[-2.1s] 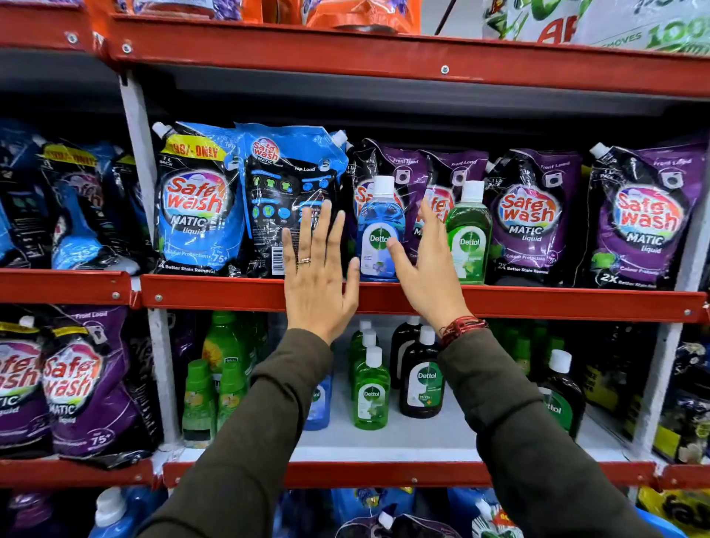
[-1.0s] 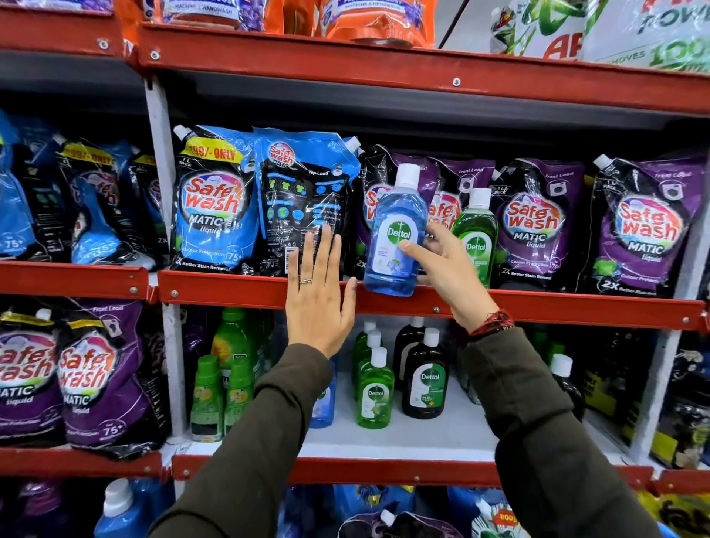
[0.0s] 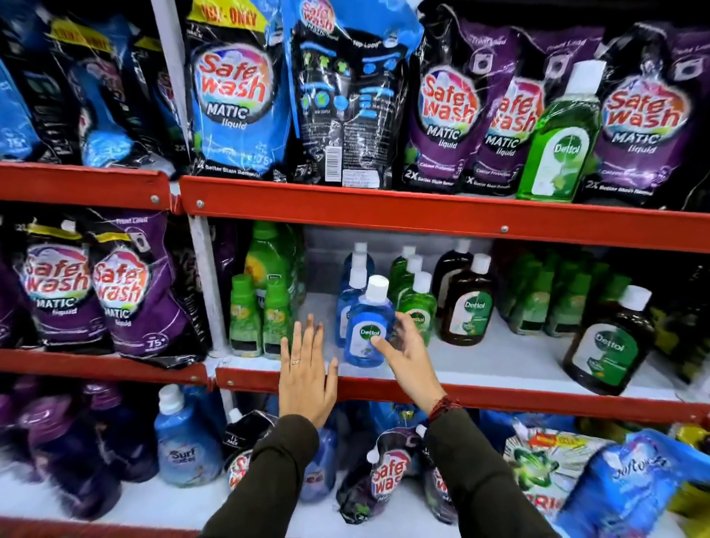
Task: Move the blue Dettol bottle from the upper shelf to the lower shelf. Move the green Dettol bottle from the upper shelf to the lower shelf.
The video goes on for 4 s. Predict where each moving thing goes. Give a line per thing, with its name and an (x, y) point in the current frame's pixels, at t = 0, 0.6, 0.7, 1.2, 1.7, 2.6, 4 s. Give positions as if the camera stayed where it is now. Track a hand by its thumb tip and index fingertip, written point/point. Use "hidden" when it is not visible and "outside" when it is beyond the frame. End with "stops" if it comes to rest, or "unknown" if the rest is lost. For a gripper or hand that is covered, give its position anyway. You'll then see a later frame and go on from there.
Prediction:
blue Dettol bottle: (368, 328) (353, 331) stops
green Dettol bottle: (561, 142) (561, 142) (561, 142) (561, 142) (561, 142) (559, 129) (436, 334)
left hand: (332, 359)/(317, 326) (331, 361)/(317, 329) (331, 362)/(316, 331) (340, 356)/(324, 319) (434, 267)/(419, 215) (470, 212)/(454, 159) (406, 379)/(389, 344)
right hand: (374, 340)/(384, 315) (359, 342)/(368, 322) (359, 342)/(367, 321) (399, 328)/(411, 305) (515, 235)/(540, 203) (580, 125)/(579, 112) (447, 338)/(450, 319)

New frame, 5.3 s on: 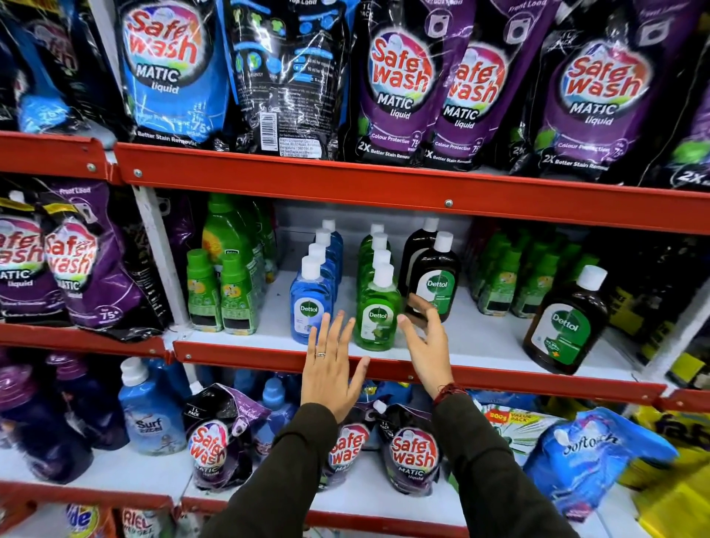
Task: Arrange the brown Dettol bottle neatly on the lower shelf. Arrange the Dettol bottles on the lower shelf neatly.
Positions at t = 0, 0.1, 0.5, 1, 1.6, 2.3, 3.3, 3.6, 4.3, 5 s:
brown Dettol bottle: (566, 324) (566, 324) (566, 324) (583, 327) (482, 310) (443, 310) (449, 313) (449, 312) (448, 311) (443, 309)
left hand: (362, 356)/(347, 319) (370, 357)/(355, 320) (435, 375)/(425, 347) (431, 380)/(422, 357) (414, 377)/(402, 346) (375, 377)/(363, 355) (445, 343)/(433, 307) (436, 309)/(407, 296) (428, 315)/(413, 300) (357, 313)/(345, 297)
right hand: (402, 316)/(410, 297) (423, 314)/(430, 296) (547, 312)/(570, 297) (567, 333)/(591, 322) (478, 318)/(490, 298) (447, 320)/(452, 299) (473, 308)/(474, 295) (480, 313)/(465, 302) (477, 310)/(464, 298) (411, 336)/(411, 311)

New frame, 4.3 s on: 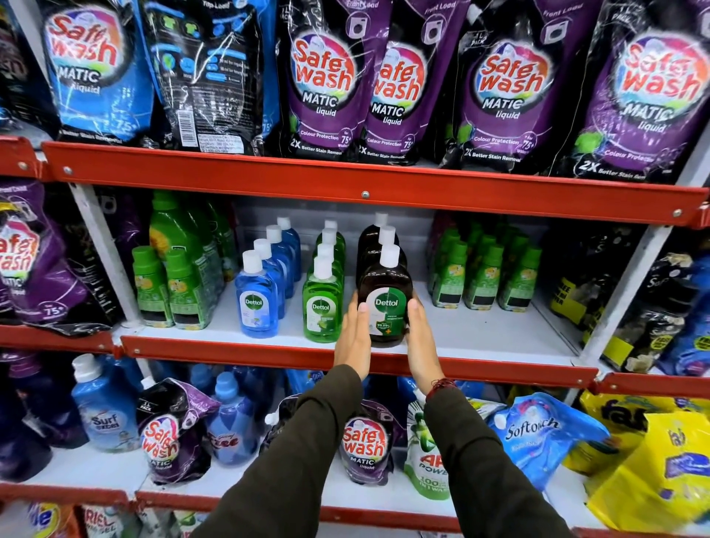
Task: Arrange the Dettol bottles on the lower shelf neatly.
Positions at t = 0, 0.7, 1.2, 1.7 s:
left hand: (363, 304)/(355, 292) (293, 304)/(287, 289) (291, 297)/(302, 288) (286, 305)/(293, 289)
right hand: (407, 298)/(403, 288) (341, 324)/(346, 301) (321, 310)/(335, 294) (320, 312)/(339, 297)

